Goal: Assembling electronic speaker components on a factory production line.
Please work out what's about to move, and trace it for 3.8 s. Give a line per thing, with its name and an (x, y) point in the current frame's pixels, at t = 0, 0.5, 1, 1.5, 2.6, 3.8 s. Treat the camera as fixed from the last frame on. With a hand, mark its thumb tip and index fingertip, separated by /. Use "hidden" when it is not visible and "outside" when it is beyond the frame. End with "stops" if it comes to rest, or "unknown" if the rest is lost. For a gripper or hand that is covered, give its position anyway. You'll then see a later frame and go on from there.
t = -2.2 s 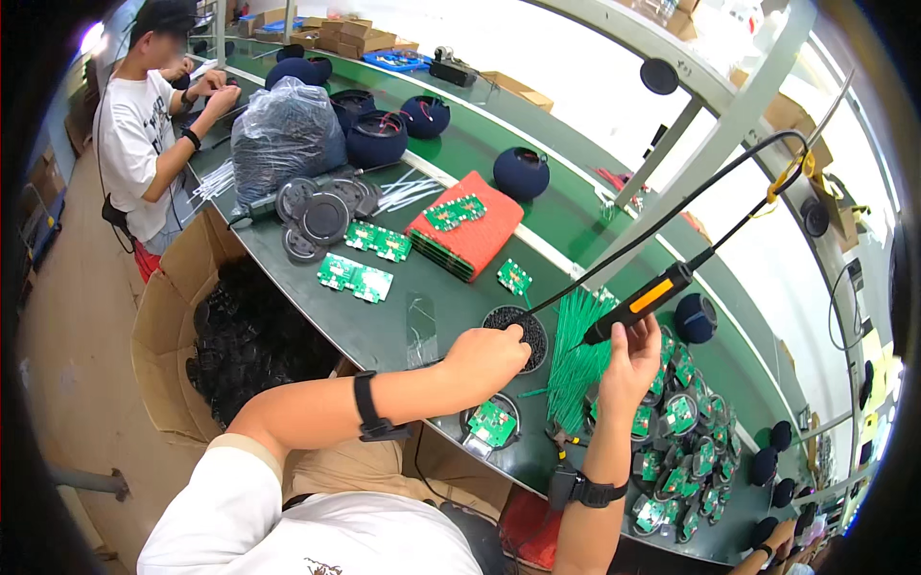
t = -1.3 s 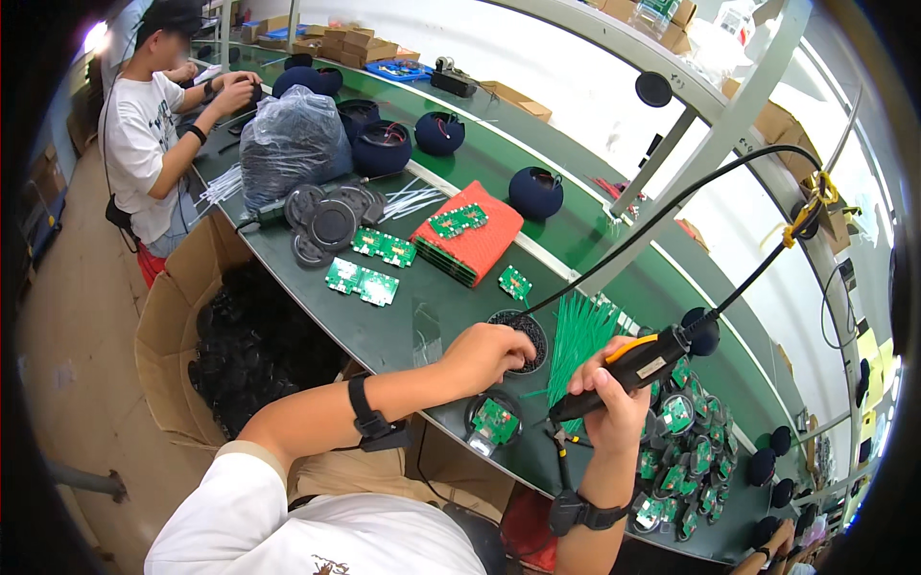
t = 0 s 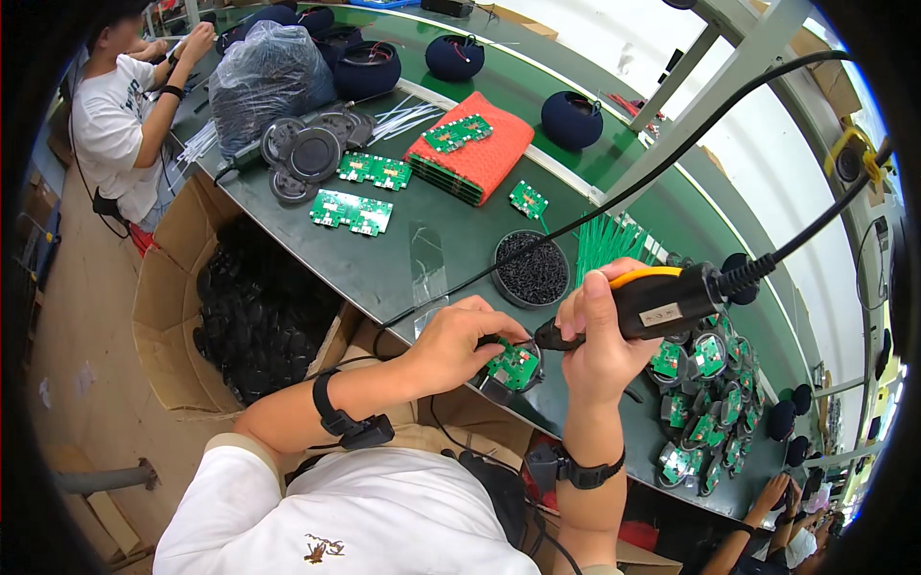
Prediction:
black and orange electric screwdriver: (640, 309) (625, 304) (615, 297) (610, 299) (739, 271) (739, 271)
round black base with green circuit board: (512, 365) (513, 366) (512, 365) (512, 366) (575, 430) (742, 486)
left hand: (501, 354)/(520, 334) (498, 351)/(516, 332) (502, 352)/(518, 328) (501, 353)/(517, 331) (575, 417)/(585, 400) (451, 408)/(465, 397)
right hand: (588, 274)/(606, 268) (578, 270)/(592, 266) (571, 268)/(587, 263) (553, 282)/(578, 285) (574, 452)/(587, 419) (739, 495)/(743, 494)

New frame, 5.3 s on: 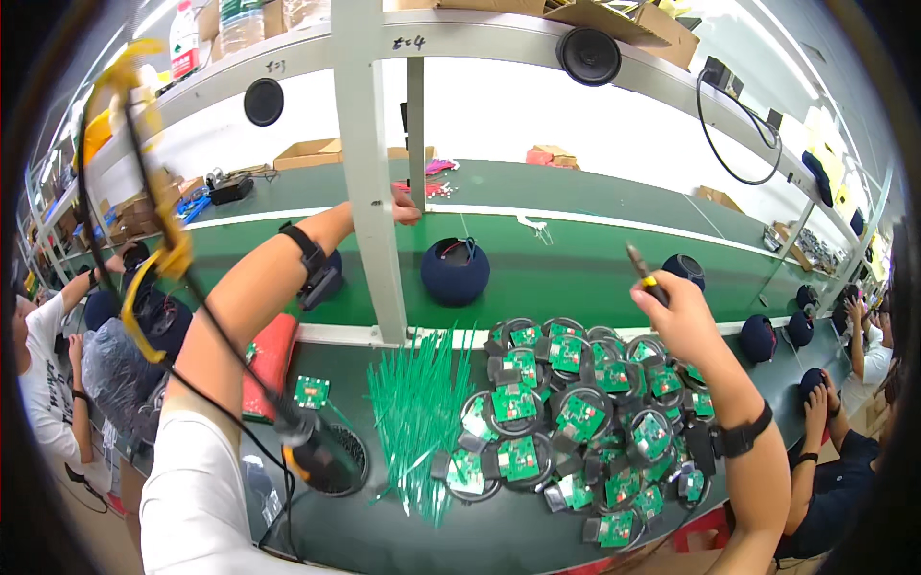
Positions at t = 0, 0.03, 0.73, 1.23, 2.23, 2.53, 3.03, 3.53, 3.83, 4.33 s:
black and yellow cutting pliers: (646, 277) (640, 273) (477, 257) (500, 276) (474, 260) (473, 258) (505, 248) (444, 254) (451, 253) (450, 248)
navy round speaker shell: (455, 270) (455, 270) (413, 278) (420, 279) (432, 269) (437, 268) (463, 266) stops
navy round speaker shell: (319, 273) (319, 273) (319, 273) (319, 273) (319, 273) (319, 273) (319, 273) (393, 271) (402, 272) (411, 275)
white cable tie tail: (463, 229) (463, 229) (463, 229) (463, 229) (473, 218) (478, 220) (422, 190) (424, 221) (432, 224) (449, 203)
white cable tie tail: hidden hidden hidden hidden hidden hidden (408, 222) (431, 226) (436, 229) (439, 206)
left hand: (421, 222)/(414, 218) (434, 220)/(425, 217) (424, 257)/(450, 257) (397, 282)/(430, 284) (456, 239)/(457, 245) (459, 237)/(460, 243) (402, 210)/(398, 211) (404, 238)/(397, 235) (414, 237)/(409, 236) (430, 228)/(425, 228)
right hand: (636, 302)/(643, 289) (631, 291)/(637, 278) (474, 276)/(470, 270) (514, 289)/(508, 280) (490, 272)/(484, 264) (479, 271)/(477, 262) (506, 263)/(512, 258) (456, 266)/(456, 264) (468, 267)/(468, 264) (467, 259)/(466, 254)

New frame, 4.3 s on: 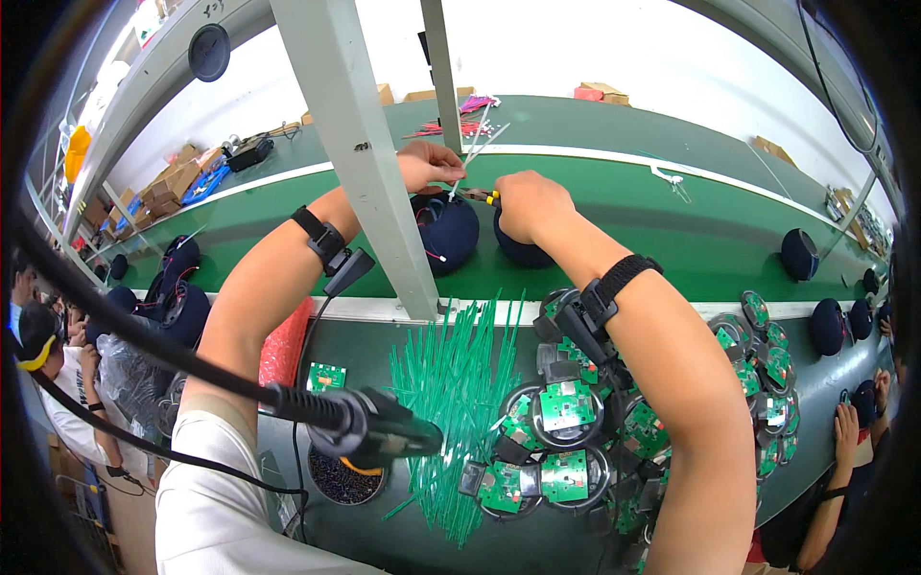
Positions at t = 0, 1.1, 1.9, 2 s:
black and yellow cutting pliers: (491, 198) (547, 187) (769, 433) (762, 444)
navy round speaker shell: (443, 233) (473, 230) (369, 223) (367, 223)
white cable tie tail: (486, 142) (495, 194) (377, 194) (376, 193)
white cable tie tail: (473, 147) (496, 198) (377, 199) (376, 198)
left hand: (463, 175)/(459, 175) (463, 191)/(461, 193) (370, 198)/(369, 197) (366, 198)/(365, 197)
right hand: (512, 212)/(510, 205) (568, 208)/(568, 200) (748, 438)/(756, 417) (740, 459)/(748, 439)

